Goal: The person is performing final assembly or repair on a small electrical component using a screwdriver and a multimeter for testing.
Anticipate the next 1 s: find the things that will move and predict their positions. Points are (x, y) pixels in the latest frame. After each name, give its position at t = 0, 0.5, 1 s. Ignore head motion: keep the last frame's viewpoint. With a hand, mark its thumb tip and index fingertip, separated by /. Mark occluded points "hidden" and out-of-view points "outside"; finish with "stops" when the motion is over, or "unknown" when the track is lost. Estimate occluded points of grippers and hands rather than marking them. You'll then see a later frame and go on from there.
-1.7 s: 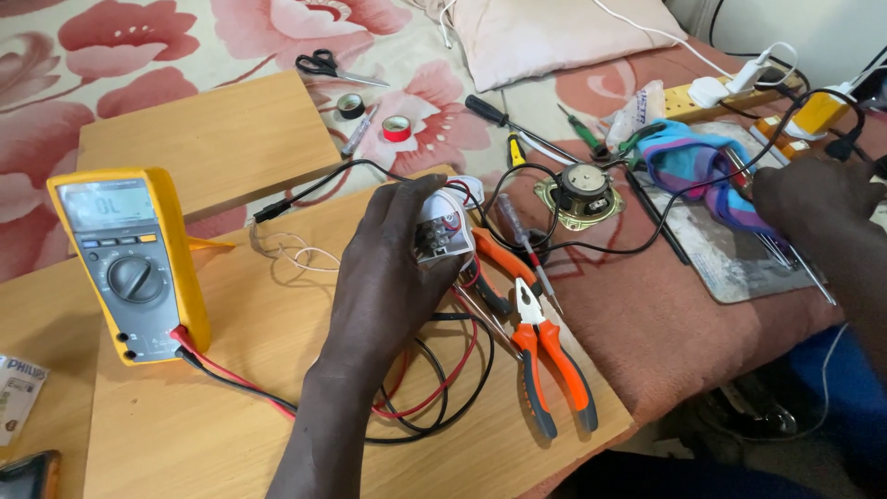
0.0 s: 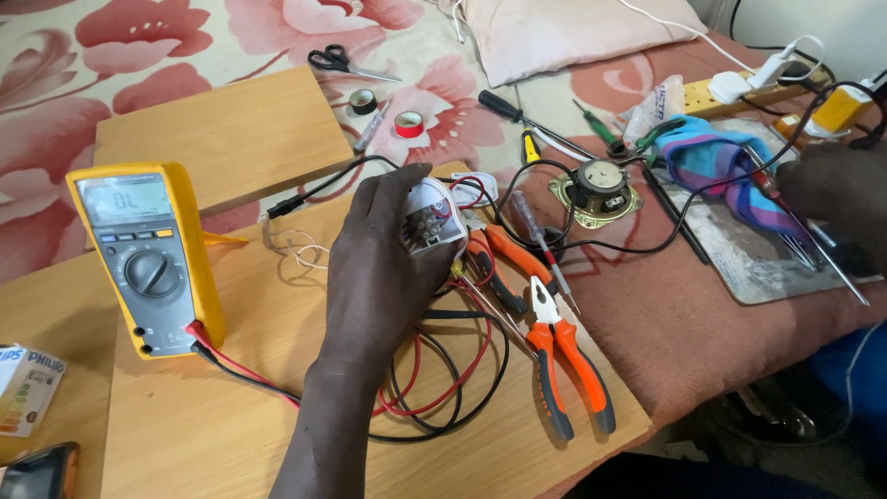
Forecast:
left hand: (448, 246)/(428, 171) (445, 245)/(418, 167) (443, 243)/(410, 177)

